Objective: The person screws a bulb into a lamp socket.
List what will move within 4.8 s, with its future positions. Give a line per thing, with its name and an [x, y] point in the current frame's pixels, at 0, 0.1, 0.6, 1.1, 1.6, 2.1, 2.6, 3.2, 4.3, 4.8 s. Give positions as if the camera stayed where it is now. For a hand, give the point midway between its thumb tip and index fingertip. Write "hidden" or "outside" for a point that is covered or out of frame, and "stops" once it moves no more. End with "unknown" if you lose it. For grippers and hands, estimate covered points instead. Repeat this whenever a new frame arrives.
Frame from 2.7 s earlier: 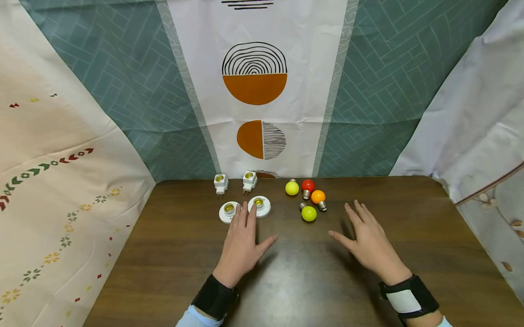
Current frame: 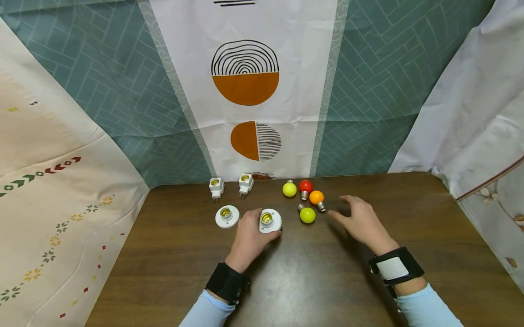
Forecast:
round white lamp socket: [269, 221] [271, 222] [277, 224] [279, 226] [280, 226] [277, 226] [279, 226] [282, 228] stops
orange light bulb: [317, 199] [317, 199] [317, 199] [317, 199] [316, 198] [321, 202] [327, 203] [328, 197] [295, 217] [293, 220]
left hand: [268, 221] [270, 222] [277, 224] [280, 227] [280, 226] [277, 226] [280, 226] [282, 227] [287, 228] [290, 229]
right hand: [333, 205] [333, 204] [329, 198] [318, 195] [314, 197] [319, 202] [326, 200] [324, 196] [292, 219] [289, 221]

